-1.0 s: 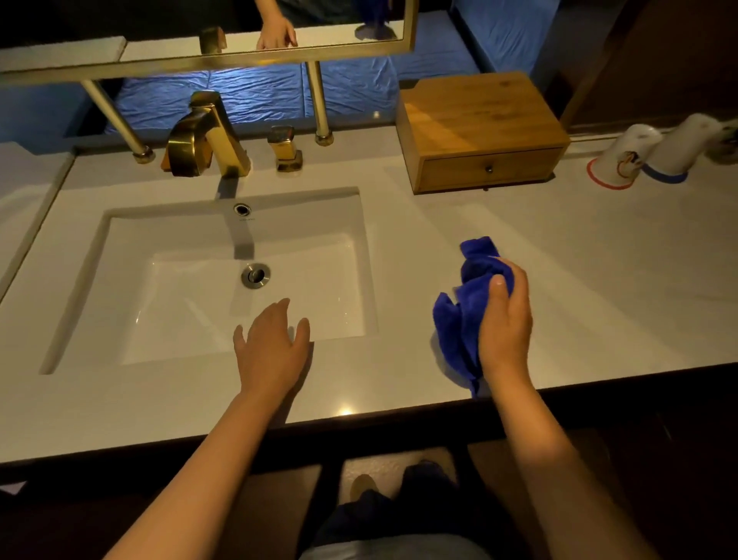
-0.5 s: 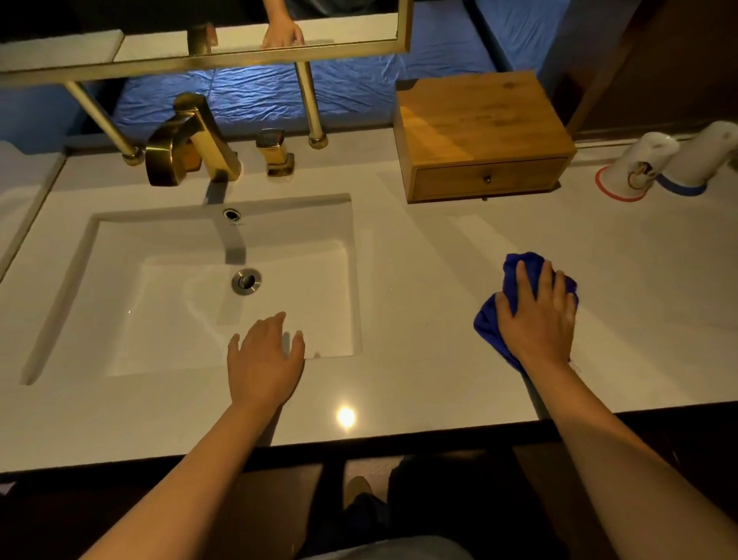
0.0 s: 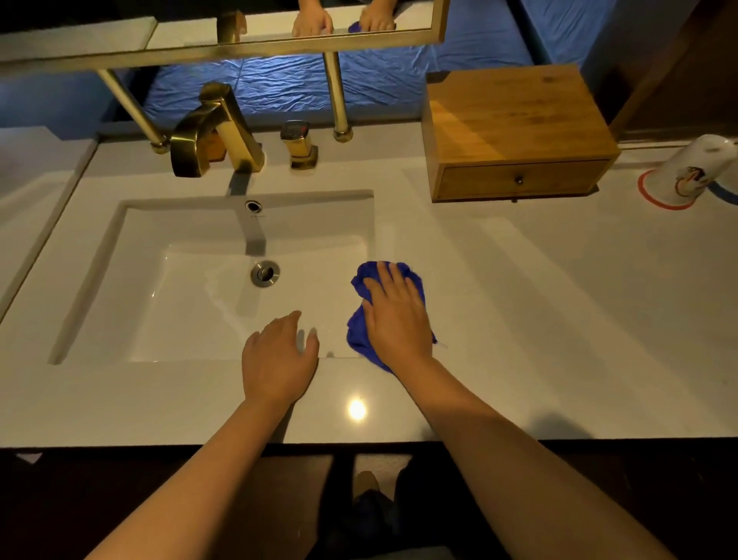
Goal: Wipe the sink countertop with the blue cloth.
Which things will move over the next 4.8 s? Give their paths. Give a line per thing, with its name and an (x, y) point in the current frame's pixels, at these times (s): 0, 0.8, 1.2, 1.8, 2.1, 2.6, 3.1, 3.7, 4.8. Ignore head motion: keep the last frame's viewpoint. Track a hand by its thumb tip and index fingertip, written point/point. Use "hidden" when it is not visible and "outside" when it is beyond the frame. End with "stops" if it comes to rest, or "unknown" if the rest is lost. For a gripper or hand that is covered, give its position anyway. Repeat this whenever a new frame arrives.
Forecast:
blue cloth: (384, 312) (551, 274) (466, 240) (374, 315) (373, 330) (367, 342) (392, 321) (628, 329) outside
left hand: (309, 331)/(296, 311) (313, 327)/(298, 310) (311, 328)/(297, 311) (311, 327)/(297, 309) (308, 328)/(294, 309) (305, 330)/(294, 308) (314, 336)/(300, 309) (482, 347)/(446, 314) (514, 360)/(473, 322)
right hand: (369, 305)/(370, 282) (534, 255)/(551, 240) (450, 232)/(454, 206) (376, 298)/(362, 280) (351, 336)/(355, 292) (363, 332)/(366, 335) (411, 327)/(403, 316) (655, 328)/(647, 299) outside

